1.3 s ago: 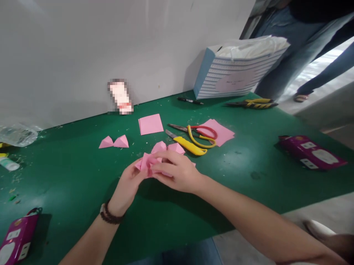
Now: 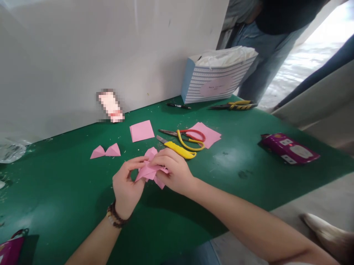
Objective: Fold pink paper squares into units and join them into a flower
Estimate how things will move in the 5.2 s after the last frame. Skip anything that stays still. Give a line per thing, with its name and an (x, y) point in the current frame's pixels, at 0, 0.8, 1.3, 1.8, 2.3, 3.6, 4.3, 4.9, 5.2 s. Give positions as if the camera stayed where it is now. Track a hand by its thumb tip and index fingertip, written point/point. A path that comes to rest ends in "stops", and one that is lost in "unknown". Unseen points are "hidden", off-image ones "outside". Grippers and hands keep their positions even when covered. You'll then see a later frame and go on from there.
left hand: (146, 170)/(146, 165) (146, 169)/(149, 165) (146, 168)/(148, 169) (148, 170)/(148, 167) (150, 170)/(149, 163) (152, 170)/(151, 164) (146, 166)/(144, 171) (147, 167)/(146, 173) (145, 169)/(145, 173)

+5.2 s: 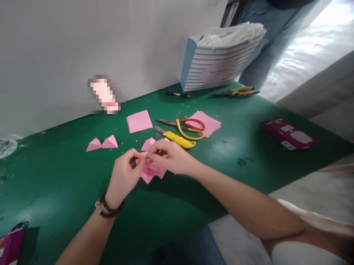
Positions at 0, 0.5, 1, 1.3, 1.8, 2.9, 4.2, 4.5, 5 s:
partly folded pink origami unit: (149, 166) (150, 166) (150, 167) (150, 168) (150, 168) (145, 160) (149, 163) (150, 163) (147, 159)
left hand: (143, 159)/(144, 164) (145, 158)/(144, 163) (144, 159)/(146, 162) (148, 159)/(146, 164) (148, 161)/(147, 164) (141, 156)/(141, 158) (145, 158)/(146, 161) (145, 159)/(146, 161) (139, 154)/(139, 158)
right hand: (150, 156)/(149, 160) (149, 158)/(148, 160) (153, 157)/(150, 160) (154, 158)/(150, 161) (154, 159)/(151, 162) (149, 155)/(146, 154) (152, 153)/(150, 155) (151, 156)/(149, 157) (149, 156)/(146, 149)

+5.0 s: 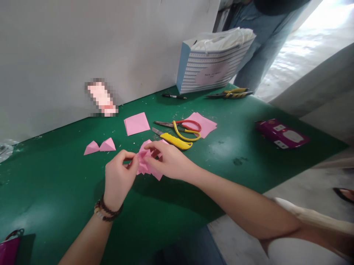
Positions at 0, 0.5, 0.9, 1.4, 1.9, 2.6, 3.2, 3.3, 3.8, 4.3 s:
left hand: (136, 157)/(137, 160) (142, 163)/(140, 160) (141, 165)/(140, 164) (146, 161)/(147, 160) (145, 159)/(147, 163) (142, 156)/(143, 157) (145, 159)/(145, 160) (145, 159)/(145, 161) (144, 157)/(144, 161) (139, 157)/(139, 161)
right hand: (147, 158)/(144, 152) (154, 156)/(151, 158) (148, 163)/(145, 160) (150, 159)/(149, 160) (151, 158)/(146, 158) (150, 159)/(141, 160) (149, 157)/(148, 160) (149, 157)/(148, 160) (149, 157)/(148, 161) (144, 157)/(143, 153)

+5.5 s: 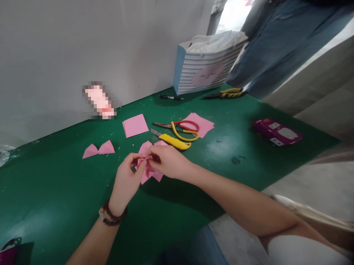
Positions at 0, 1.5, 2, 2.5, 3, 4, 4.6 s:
partly folded pink origami unit: (145, 168) (144, 168) (144, 170) (144, 171) (142, 161) (144, 162) (141, 165)
left hand: (145, 161)/(145, 160) (142, 159)/(144, 160) (143, 159)/(143, 160) (143, 160)/(143, 161) (144, 157)/(144, 150) (143, 157)/(149, 162) (144, 165)/(148, 166)

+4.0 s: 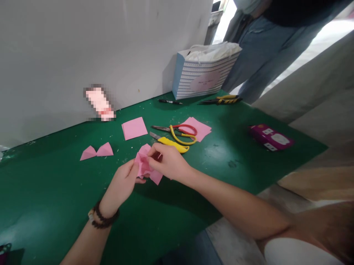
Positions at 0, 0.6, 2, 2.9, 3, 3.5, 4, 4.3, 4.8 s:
partly folded pink origami unit: (143, 165) (140, 168) (140, 162) (144, 167) (144, 165) (145, 164) (144, 166) (146, 173) (146, 173)
left hand: (142, 159)/(148, 164) (143, 167)/(147, 169) (151, 165)/(149, 169) (145, 169)/(144, 152) (146, 167)/(141, 150) (140, 165)/(135, 179) (141, 167)/(137, 181) (145, 172)/(139, 187) (143, 171)/(137, 184)
right hand: (150, 158)/(151, 161) (148, 166)/(149, 166) (150, 155)/(153, 155) (147, 162)/(144, 161) (148, 160)/(146, 161) (148, 159)/(148, 160) (146, 166)/(139, 157) (150, 168)/(143, 170) (149, 167)/(143, 168)

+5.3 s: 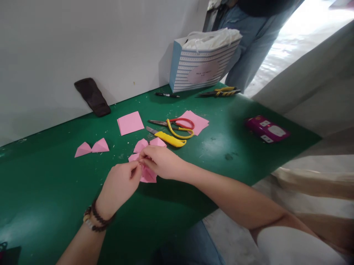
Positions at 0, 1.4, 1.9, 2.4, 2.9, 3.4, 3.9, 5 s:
partly folded pink origami unit: (143, 168) (143, 170) (144, 171) (144, 171) (139, 159) (139, 161) (134, 156) (137, 160)
left hand: (140, 166)/(135, 179) (137, 164)/(139, 169) (137, 163)/(136, 172) (139, 163)/(139, 167) (131, 158)/(131, 161) (137, 162)/(135, 167) (127, 156)/(124, 165) (142, 162)/(140, 155)
right hand: (143, 160)/(141, 163) (145, 160)/(141, 163) (144, 161)/(141, 165) (144, 161)/(140, 163) (142, 159)/(137, 152) (144, 159)/(147, 161) (145, 147)/(140, 143) (145, 155)/(144, 158)

